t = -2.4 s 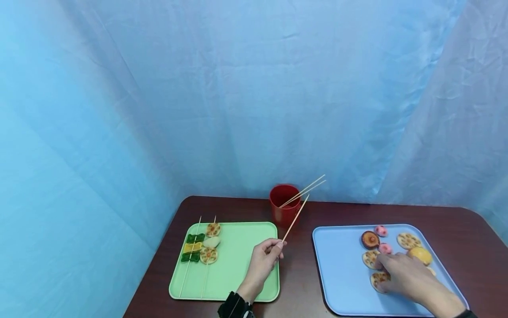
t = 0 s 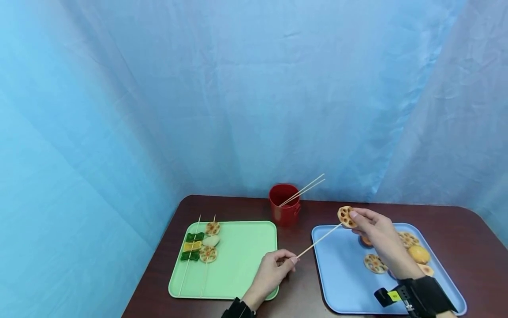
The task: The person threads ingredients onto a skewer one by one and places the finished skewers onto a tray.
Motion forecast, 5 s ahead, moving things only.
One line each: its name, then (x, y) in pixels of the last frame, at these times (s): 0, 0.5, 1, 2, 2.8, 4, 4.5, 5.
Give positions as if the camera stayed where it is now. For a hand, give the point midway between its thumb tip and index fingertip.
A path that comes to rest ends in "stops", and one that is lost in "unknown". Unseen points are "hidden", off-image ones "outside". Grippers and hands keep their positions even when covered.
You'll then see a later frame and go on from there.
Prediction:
wooden skewer: (311, 246) (312, 245) (313, 245) (315, 244) (318, 240) (312, 236) (302, 238) (299, 233)
lotus root slice: (348, 216) (348, 215) (350, 215) (342, 221) (327, 231) (307, 242) (298, 244) (295, 238)
left hand: (300, 259) (300, 259) (300, 259) (302, 259) (305, 254) (304, 253) (294, 254) (292, 248)
right hand: (350, 210) (352, 210) (354, 210) (344, 215) (330, 223) (343, 227) (367, 252) (370, 261)

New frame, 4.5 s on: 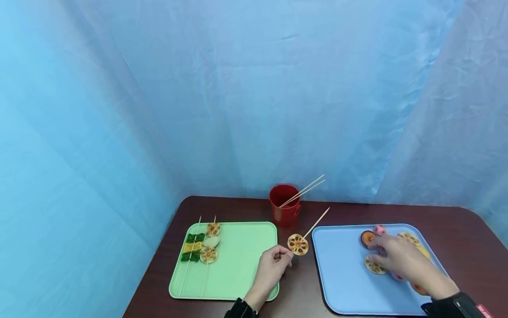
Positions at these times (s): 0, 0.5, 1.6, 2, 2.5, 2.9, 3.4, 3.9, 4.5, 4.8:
wooden skewer: (302, 239) (299, 234) (303, 236) (305, 240) (311, 245) (314, 247) stops
lotus root slice: (298, 245) (295, 239) (298, 242) (301, 245) (304, 250) (306, 253) (306, 255) (307, 254) stops
lotus root slice: (375, 264) (374, 263) (365, 242) (360, 235) (357, 224) (354, 219) (354, 218) (349, 218) (346, 221) (340, 226)
left hand: (294, 255) (292, 249) (295, 251) (296, 255) (299, 258) (300, 262) (301, 263) (301, 263) (304, 262) (306, 261)
right hand: (367, 253) (371, 262) (365, 240) (358, 230) (359, 217) (356, 212) (356, 211) (352, 212) (348, 216) (341, 219)

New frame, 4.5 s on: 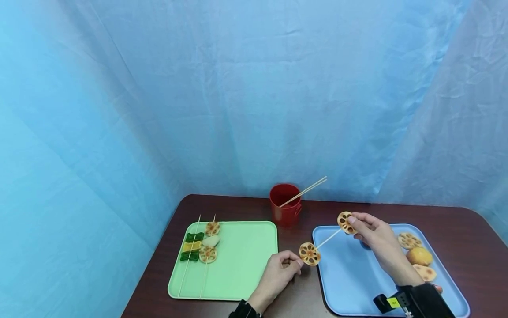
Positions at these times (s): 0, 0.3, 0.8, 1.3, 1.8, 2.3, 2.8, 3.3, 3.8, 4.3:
lotus root slice: (348, 223) (341, 227) (331, 236) (325, 240) (319, 238) (316, 237) stops
right hand: (349, 216) (342, 219) (332, 229) (328, 232) (354, 221) (368, 223) (371, 233) (372, 234) (369, 238) (368, 239)

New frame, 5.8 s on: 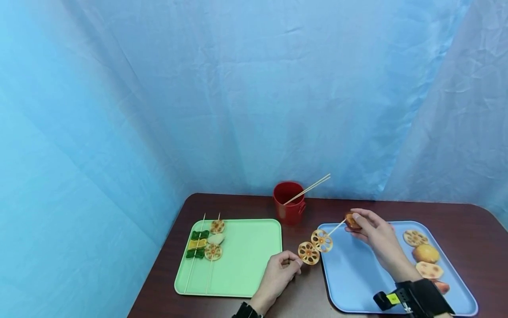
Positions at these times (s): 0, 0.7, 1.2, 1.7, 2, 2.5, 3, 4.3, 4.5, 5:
wooden skewer: (317, 246) (317, 244) (318, 246) (319, 248) (317, 249) (318, 246) (314, 248) (311, 249) (300, 248) (266, 246)
lotus root slice: (309, 254) (309, 254) (309, 254) (309, 253) (310, 253) (313, 248) (310, 250) (305, 251) (296, 250) (264, 251)
lotus root slice: (321, 241) (322, 241) (322, 241) (322, 241) (323, 241) (326, 236) (324, 237) (318, 240) (308, 237) (272, 236)
brown mushroom cap: (353, 221) (348, 217) (348, 217) (348, 217) (346, 219) (339, 224) (335, 225) (331, 229) (320, 225) (280, 222)
right hand: (353, 210) (350, 208) (351, 208) (351, 208) (348, 212) (341, 215) (338, 217) (333, 222) (337, 219) (343, 221)

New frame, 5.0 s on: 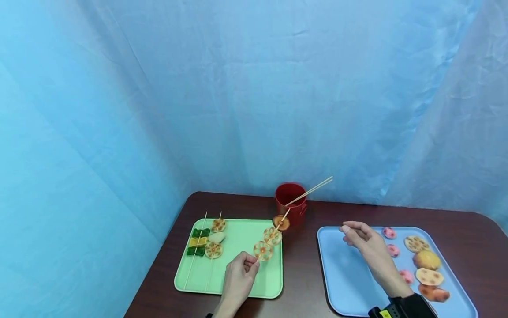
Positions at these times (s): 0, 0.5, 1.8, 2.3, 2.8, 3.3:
wooden skewer: (268, 242) (234, 248) (228, 238) stops
lotus root slice: (264, 251) (235, 250) hidden (229, 254) stops
lotus root slice: (272, 237) (239, 235) hidden (232, 240) stops
brown mushroom cap: (281, 223) (243, 221) (236, 227) stops
left hand: (260, 263) (237, 264) (251, 243) (283, 229) (286, 230) (286, 233)
right hand: (343, 223) (343, 224) (350, 226) (346, 218) (335, 195) (327, 185)

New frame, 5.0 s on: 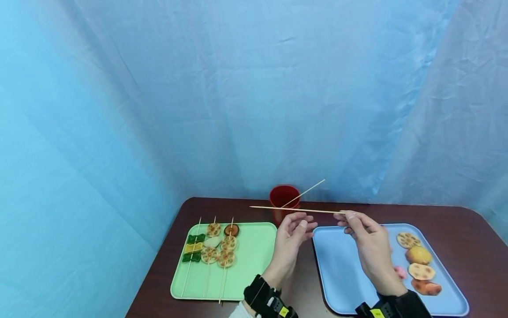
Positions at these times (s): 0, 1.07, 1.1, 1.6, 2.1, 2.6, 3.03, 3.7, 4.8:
wooden skewer: (300, 210) (278, 216) (279, 217) (279, 220) (284, 224) (281, 226) (280, 227) (282, 232) (293, 244)
round pink food piece: (400, 272) (400, 272) (400, 272) (400, 272) (400, 272) (398, 272) (398, 273) (390, 260) (353, 234)
left hand: (308, 217) (288, 217) (288, 218) (287, 225) (287, 231) (284, 232) (284, 233) (285, 237) (294, 249)
right hand: (345, 211) (353, 219) (355, 220) (386, 236) (397, 265) (393, 275) (391, 272) (384, 258) (350, 230)

